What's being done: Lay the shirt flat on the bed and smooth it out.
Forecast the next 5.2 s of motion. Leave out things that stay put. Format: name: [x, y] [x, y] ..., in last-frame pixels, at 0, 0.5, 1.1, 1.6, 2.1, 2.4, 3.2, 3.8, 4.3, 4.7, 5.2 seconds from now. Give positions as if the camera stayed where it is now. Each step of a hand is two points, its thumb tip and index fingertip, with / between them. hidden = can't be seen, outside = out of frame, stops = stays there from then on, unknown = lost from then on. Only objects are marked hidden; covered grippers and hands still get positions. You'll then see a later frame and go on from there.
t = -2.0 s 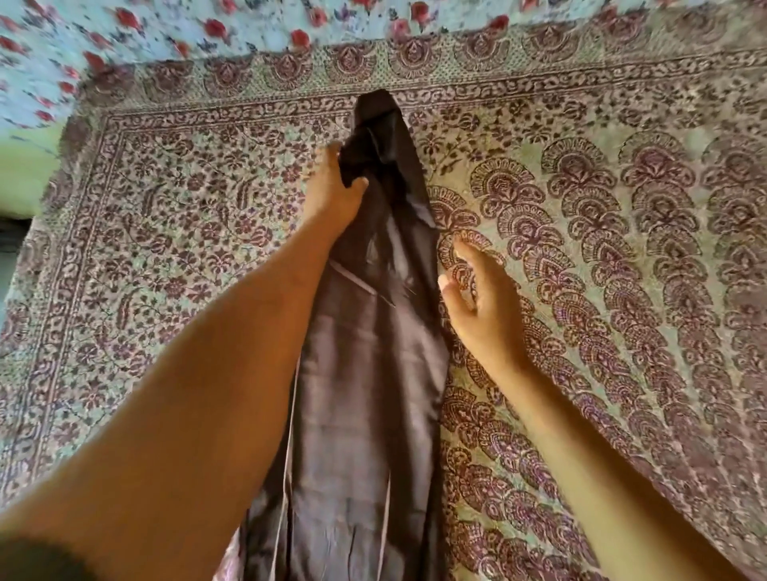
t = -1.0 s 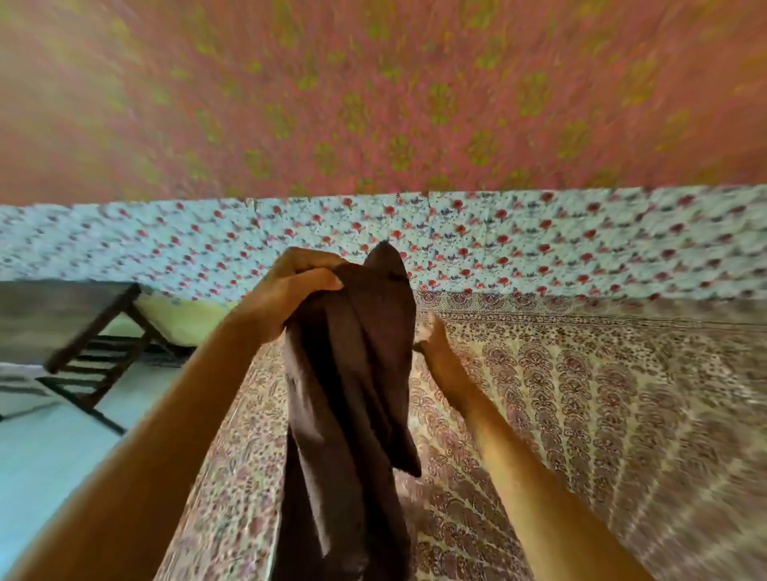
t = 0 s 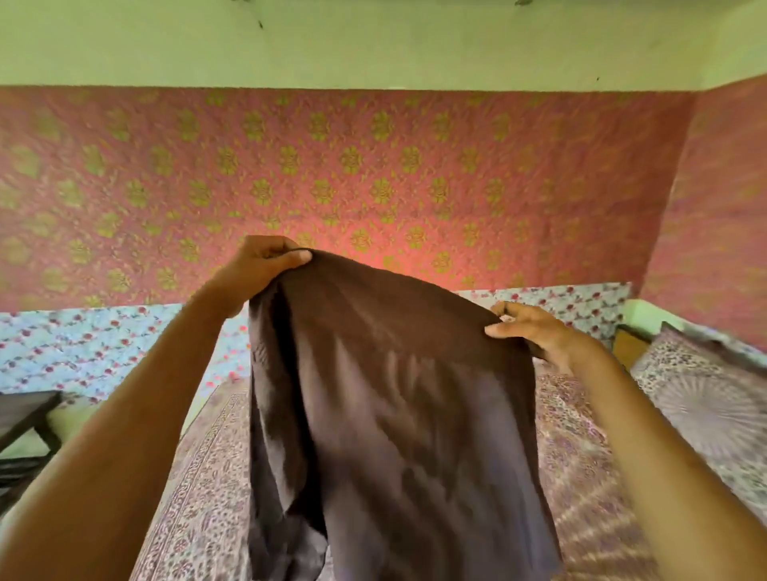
dark brown long-sleeved shirt: [407, 461] [503, 511] [489, 464] [420, 448] [408, 462] [411, 470] [408, 496] [416, 503] [403, 490] [381, 501] [390, 495]
left hand: [308, 254]/[306, 263] [338, 289]/[316, 316] [355, 303]/[333, 322] [351, 363]/[341, 375] [354, 402]/[347, 408] [359, 396]/[351, 400] [369, 437]/[363, 426] [365, 507]/[357, 491] outside/[264, 578] [223, 571]/[219, 569] outside
right hand: [483, 335]/[480, 324] [576, 306]/[594, 328] [574, 289]/[575, 294] [487, 362]/[490, 366] [456, 396]/[459, 399] [450, 396]/[458, 399] [432, 438]/[440, 427] [425, 504]/[431, 490] [380, 574]/[378, 552] outside outside/[363, 571]

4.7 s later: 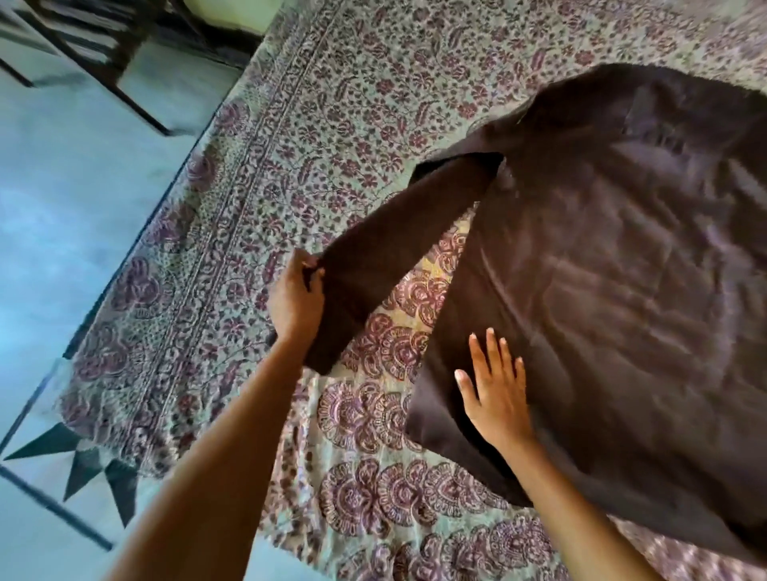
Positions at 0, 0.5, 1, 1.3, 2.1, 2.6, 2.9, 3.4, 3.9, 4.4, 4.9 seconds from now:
dark brown long-sleeved shirt: [605, 300] [626, 292] [668, 319] [678, 330] [692, 352] [660, 362] [655, 368] [665, 388] [665, 383] [667, 362] [663, 363]
left hand: [311, 269]/[306, 262] [391, 337]/[394, 315] [438, 403]/[416, 384] [418, 404]/[416, 407] [400, 434]/[391, 444] [419, 477]/[416, 470] [424, 479]/[411, 486] [433, 507]/[433, 496] [443, 535]/[455, 502] [496, 422]/[505, 425] [530, 496]/[532, 478]
right hand: [459, 371]/[472, 344] [492, 381]/[508, 354] [749, 564]/outside outside outside outside outside outside [635, 568]/[631, 562] [619, 533]/[633, 507] [578, 552]/[600, 532]

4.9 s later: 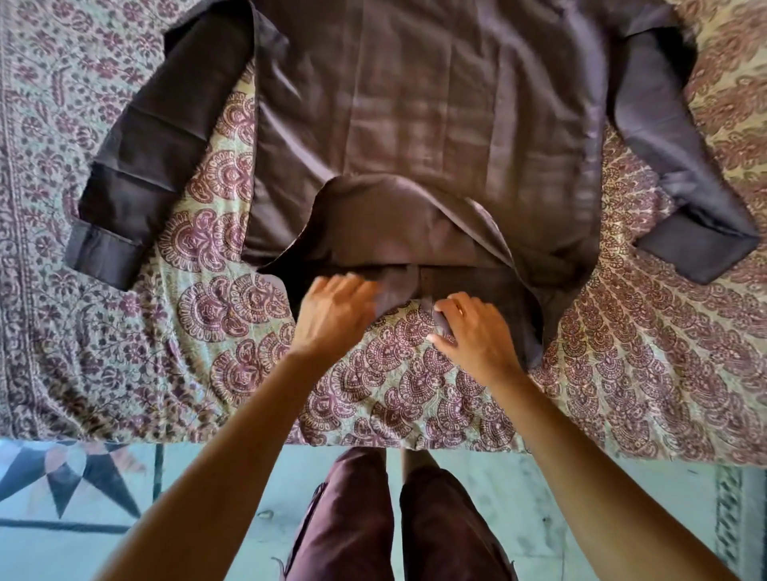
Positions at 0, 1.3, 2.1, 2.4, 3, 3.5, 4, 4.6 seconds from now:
dark brown long-sleeved shirt: [425, 138] [429, 145] [430, 151] [431, 152] [428, 165] [429, 168] stops
left hand: [370, 304]/[371, 291] [390, 287]/[387, 287] [391, 303]/[399, 295] [389, 334]/[407, 321] [416, 371]/[414, 377] [394, 395]/[406, 385] [301, 310]/[275, 296] [224, 336]/[230, 316]
right hand: [435, 336]/[445, 312] [483, 283]/[476, 275] [489, 321]/[472, 283] [470, 330]/[461, 308] [439, 362]/[434, 355] [430, 378]/[427, 377] [522, 322]/[563, 322] [588, 372]/[605, 365]

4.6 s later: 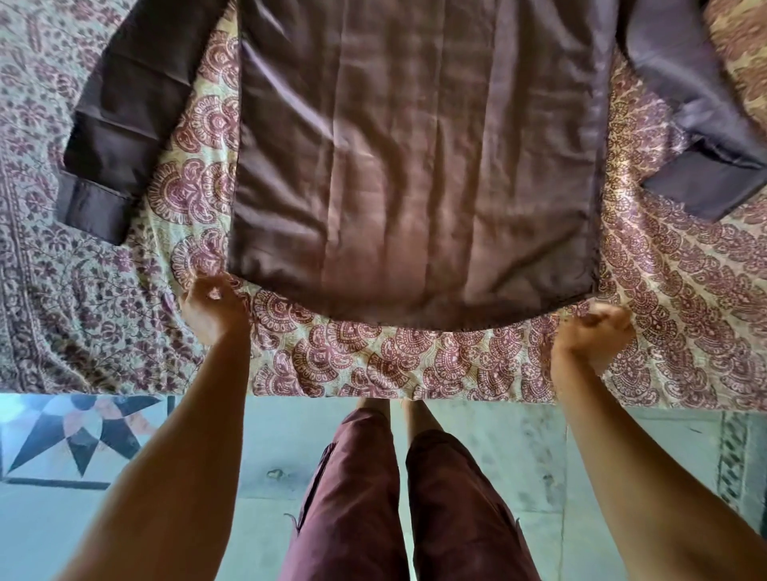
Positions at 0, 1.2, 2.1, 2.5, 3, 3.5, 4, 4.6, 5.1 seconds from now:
dark brown long-sleeved shirt: [422, 108] [419, 111] [414, 83] [417, 63] [427, 54] [415, 47] [429, 52] [419, 60] [420, 53]
left hand: [218, 288]/[223, 269] [309, 301]/[304, 289] [356, 180]/[346, 144] [289, 135]/[270, 106] [274, 83]/[255, 51] [298, 18]/outside outside outside outside
right hand: [590, 320]/[607, 313] [433, 308]/[435, 288] [377, 174]/[396, 134] [384, 155]/[406, 121] [385, 106]/[411, 77] [380, 26]/outside [380, 25]/outside outside outside

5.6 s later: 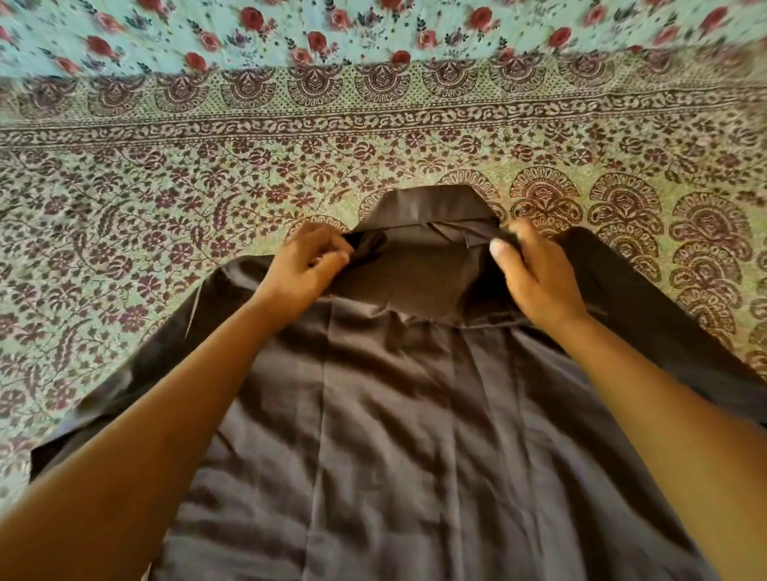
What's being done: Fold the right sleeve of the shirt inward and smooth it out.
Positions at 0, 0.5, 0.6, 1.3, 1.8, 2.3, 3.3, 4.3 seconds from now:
dark brown long-sleeved shirt: [413, 443] [418, 404] [418, 403] [407, 395] [412, 407] [411, 416] [416, 407] [424, 409]
left hand: [352, 251]/[353, 255] [345, 177]/[356, 171] [366, 160]/[362, 172] [359, 180]/[364, 177] [389, 240]/[385, 206] [377, 270]/[373, 232] [310, 239]/[322, 241] [262, 262]/[249, 228]
right hand: [493, 235]/[495, 250] [484, 151]/[481, 149] [463, 138]/[463, 160] [449, 174]/[450, 184] [437, 245]/[444, 208] [420, 269]/[430, 232] [347, 275]/[361, 233] [348, 271]/[359, 228]

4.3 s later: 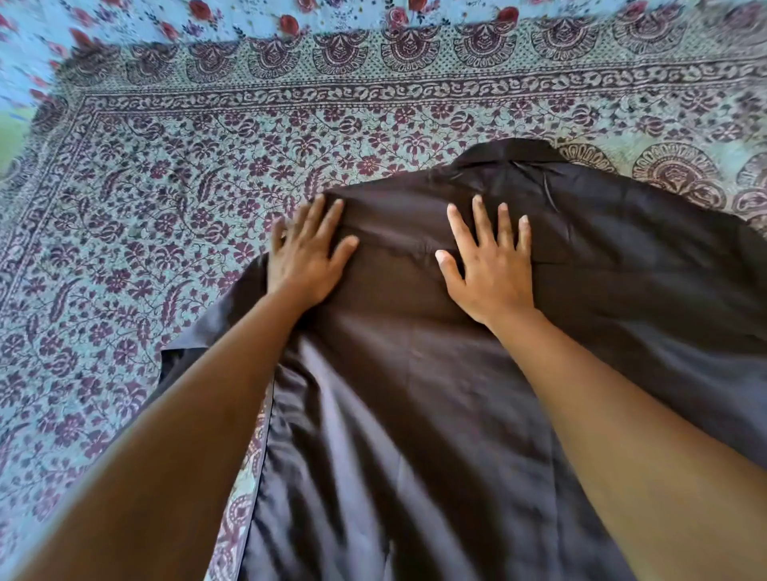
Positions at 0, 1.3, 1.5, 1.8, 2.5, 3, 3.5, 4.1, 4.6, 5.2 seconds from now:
dark brown long-sleeved shirt: [503, 401] [514, 439] [504, 435] [504, 462] [515, 498] stops
left hand: [351, 235]/[340, 200] [329, 316]/[307, 275] [428, 439]/[417, 381] [248, 430]/[232, 389] [328, 528]/[314, 481] outside outside outside outside/[487, 522] [550, 459]/[519, 398]
right hand: [443, 250]/[455, 205] [424, 287]/[428, 241] [446, 354]/[449, 309] [441, 351]/[451, 303] [393, 489]/[397, 414] outside/[416, 503] outside outside outside [746, 422]/outside

